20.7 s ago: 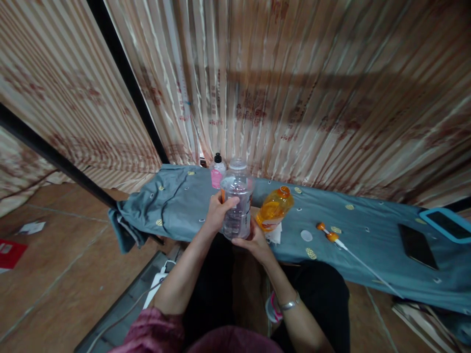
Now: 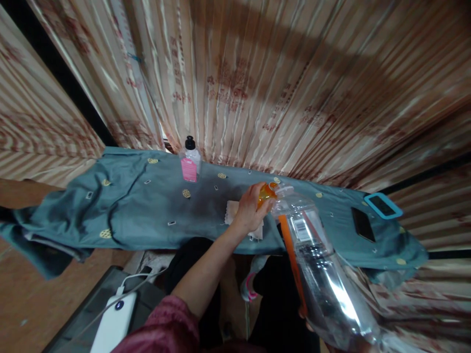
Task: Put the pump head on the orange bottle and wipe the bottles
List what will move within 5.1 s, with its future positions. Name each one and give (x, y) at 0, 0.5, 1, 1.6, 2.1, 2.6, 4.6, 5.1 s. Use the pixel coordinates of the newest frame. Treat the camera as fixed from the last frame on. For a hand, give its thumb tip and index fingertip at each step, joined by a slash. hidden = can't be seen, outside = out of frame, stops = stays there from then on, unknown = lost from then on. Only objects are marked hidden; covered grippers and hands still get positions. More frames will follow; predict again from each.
large clear plastic bottle: hidden (304, 259) (296, 253) (285, 260) (234, 233) (205, 196) (195, 193) (195, 193)
orange bottle: (265, 196) (269, 198) (270, 207) (270, 207) (270, 207) (270, 207) (267, 200) (266, 201)
orange pump head with tube: hidden hidden (313, 229) (313, 229) (313, 229) (313, 229) (345, 234) (364, 308)
left hand: (272, 199)/(268, 186) (265, 191)/(269, 186) (268, 193)/(262, 176) (270, 255)/(262, 225) (244, 235)/(232, 222) (216, 204)/(198, 189) (267, 217)/(249, 184) (266, 214)/(251, 187)

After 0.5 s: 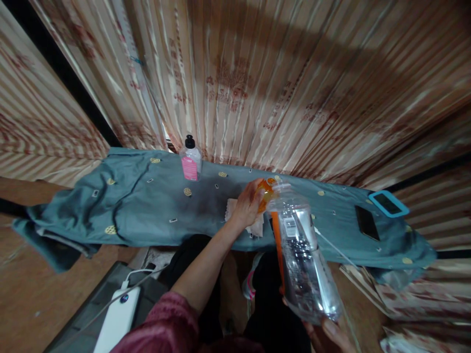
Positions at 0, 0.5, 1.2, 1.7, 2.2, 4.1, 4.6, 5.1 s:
large clear plastic bottle: (302, 255) (294, 249) (282, 256) (232, 229) (203, 194) (194, 191) stops
orange pump head with tube: hidden (312, 226) (312, 226) (312, 226) (312, 226) (343, 231) (355, 299) (391, 172)
left hand: (262, 188)/(267, 183) (265, 190)/(260, 174) (265, 250)/(259, 221) (241, 231)/(230, 218) (215, 201)/(197, 187) (266, 214)/(248, 181) (265, 212)/(250, 185) (264, 211)/(256, 187)
right hand: (321, 312)/(303, 283) (314, 301)/(295, 277) (304, 309)/(293, 284) (241, 280)/(240, 239) (267, 261)/(268, 244) (347, 240)/(349, 225) (316, 287)/(318, 246) (347, 179)/(350, 175)

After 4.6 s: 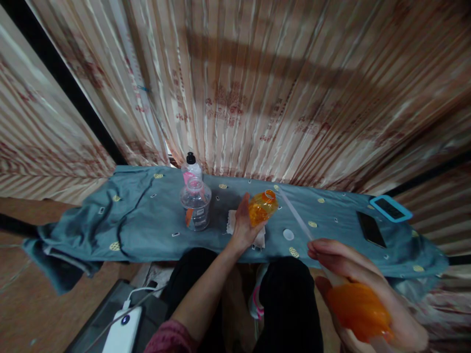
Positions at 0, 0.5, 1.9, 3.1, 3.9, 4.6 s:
orange pump head with tube: (353, 306) (367, 181) (270, 192) (273, 191) (271, 192) (272, 196)
left hand: (266, 222)/(250, 195) (265, 221)/(256, 197) (265, 220)/(256, 198) (268, 223)/(256, 202) stops
right hand: (315, 294)/(314, 253) (333, 189)/(337, 185) (264, 199)/(268, 192) (263, 201)/(265, 192) (263, 205)/(260, 193) (264, 207)/(267, 193)

